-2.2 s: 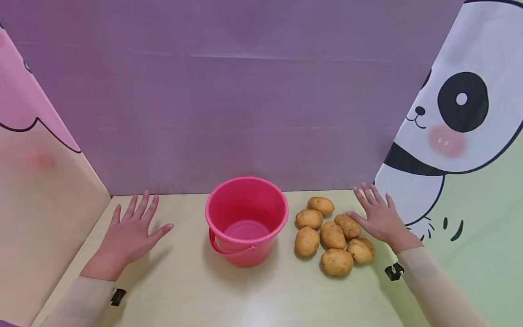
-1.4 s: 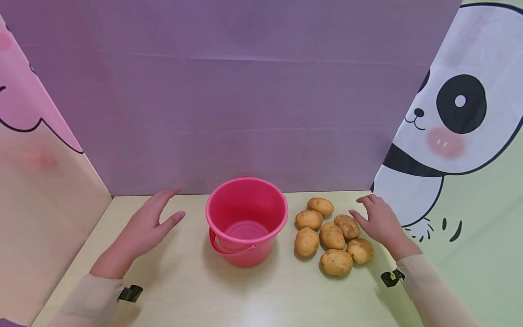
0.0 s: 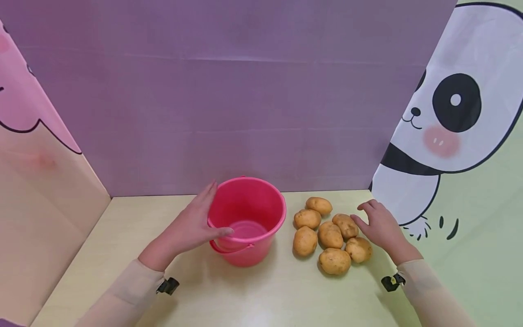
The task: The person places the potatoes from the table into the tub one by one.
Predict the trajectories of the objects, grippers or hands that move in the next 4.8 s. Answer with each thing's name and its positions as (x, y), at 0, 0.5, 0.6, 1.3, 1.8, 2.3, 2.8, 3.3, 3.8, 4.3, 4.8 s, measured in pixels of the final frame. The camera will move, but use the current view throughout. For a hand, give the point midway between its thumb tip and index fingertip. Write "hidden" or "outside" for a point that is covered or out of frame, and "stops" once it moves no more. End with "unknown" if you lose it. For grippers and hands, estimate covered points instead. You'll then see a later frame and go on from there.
oval brown potato: (346, 225) (346, 225) (346, 225) (345, 225) (346, 222) (343, 205) (319, 191) (291, 184) (265, 184) (248, 188) (241, 193)
right hand: (345, 213) (339, 212) (337, 212) (331, 215) (331, 214) (327, 198) (304, 186) (275, 181) (250, 185) (236, 191) (230, 196)

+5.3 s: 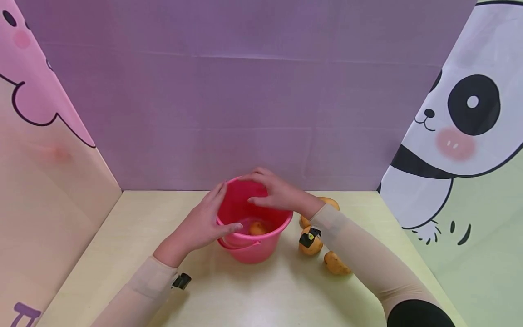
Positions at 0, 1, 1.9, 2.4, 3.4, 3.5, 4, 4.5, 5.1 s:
round golden potato: (365, 251) (365, 251) (365, 251) (365, 251) (365, 250) (365, 249) (365, 229) (353, 211) (324, 193)
right hand: (239, 193) (301, 198) (334, 222) (347, 234) (347, 246) (347, 245) (346, 225) (333, 207) (306, 190)

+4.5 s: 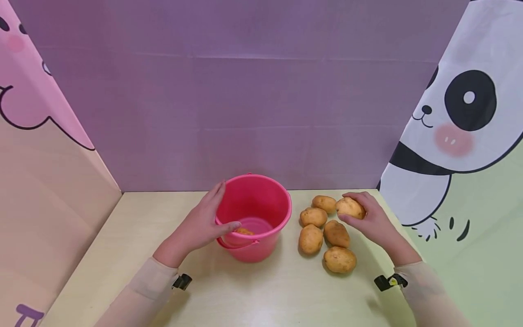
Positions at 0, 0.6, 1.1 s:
round golden potato: (351, 209) (321, 191) hidden
right hand: (332, 205) (304, 189) unknown

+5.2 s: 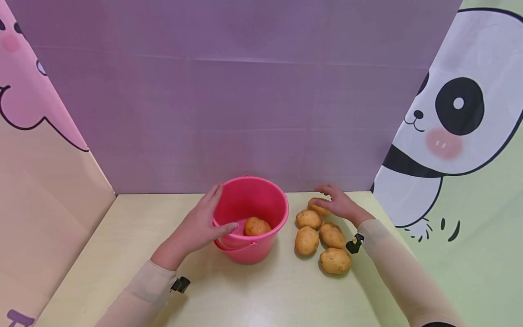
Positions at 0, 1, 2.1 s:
small oblong potato: (320, 206) (320, 205) (319, 189)

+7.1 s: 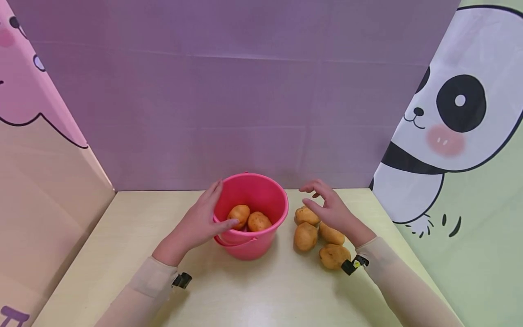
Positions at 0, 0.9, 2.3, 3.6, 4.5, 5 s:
plump oval potato: (332, 233) (332, 233) (336, 232) (329, 201) (304, 189) (289, 190)
right hand: (292, 196) (320, 217) (320, 223) (313, 193) (285, 184) (271, 187)

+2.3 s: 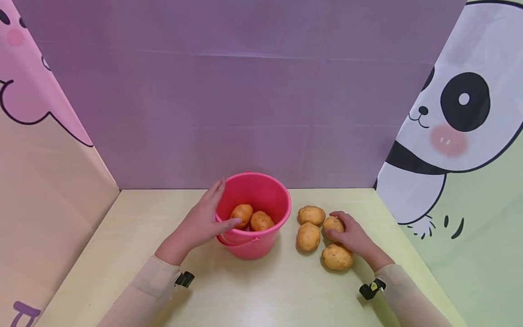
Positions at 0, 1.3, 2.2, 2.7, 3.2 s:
plump oval potato: (334, 229) (327, 197) (300, 183) (285, 184) (275, 186)
right hand: (319, 221) (312, 190) (283, 179) (269, 181) (260, 184)

